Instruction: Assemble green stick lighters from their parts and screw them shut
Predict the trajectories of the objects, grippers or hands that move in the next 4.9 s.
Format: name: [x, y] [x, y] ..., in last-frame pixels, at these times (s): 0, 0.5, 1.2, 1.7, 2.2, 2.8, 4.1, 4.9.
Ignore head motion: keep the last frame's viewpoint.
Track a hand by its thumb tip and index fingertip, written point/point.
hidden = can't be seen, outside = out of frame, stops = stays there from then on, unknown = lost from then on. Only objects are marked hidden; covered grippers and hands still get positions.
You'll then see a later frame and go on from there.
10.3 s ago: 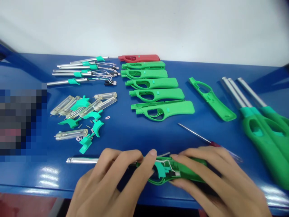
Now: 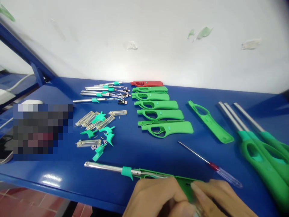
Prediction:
green lighter body with metal tube: hidden [166, 185] [165, 184] [168, 182] [170, 181] [170, 180] stops
clear fuel tank: hidden hidden [212, 215] [211, 214] [203, 216] [218, 184] [191, 184] [192, 184]

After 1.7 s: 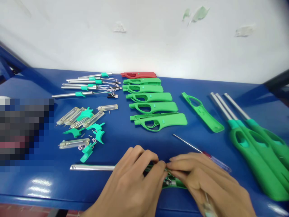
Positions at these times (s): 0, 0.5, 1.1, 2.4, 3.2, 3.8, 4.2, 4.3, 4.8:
green lighter body with metal tube: [163, 177] [165, 176] [166, 174] [165, 173] [166, 173] [166, 172] [165, 171] [165, 171] [165, 174]
clear fuel tank: [208, 206] [199, 208] [213, 174] [186, 177] [187, 177] [184, 177] [181, 178] [181, 178] [182, 170]
left hand: [158, 172]/[162, 174] [157, 171]/[163, 171] [151, 171]/[168, 166] [153, 173]/[170, 172] [154, 169]/[165, 173] [161, 174]/[169, 172] [162, 179]/[171, 174] [162, 180]/[170, 175] [149, 178]/[160, 168]
right hand: [188, 174]/[173, 176] [188, 174]/[188, 193] [197, 178]/[199, 161] [183, 178]/[180, 171] [184, 180]/[180, 172] [186, 183]/[178, 173] [183, 180]/[177, 173] [184, 180]/[178, 174] [178, 180]/[175, 161]

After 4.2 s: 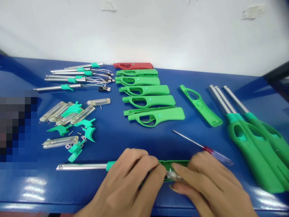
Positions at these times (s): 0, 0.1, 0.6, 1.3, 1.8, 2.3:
clear fuel tank: [177, 176] [177, 176] [178, 167] stops
left hand: [156, 179]/[166, 173] [156, 180]/[165, 173] [143, 176]/[155, 166] [137, 177]/[152, 164] [152, 181]/[154, 163] [148, 177]/[162, 168]
right hand: [179, 178]/[173, 170] [179, 178]/[174, 172] [174, 177]/[171, 157] [179, 170]/[172, 163] [188, 170]/[172, 164] [190, 169]/[171, 159]

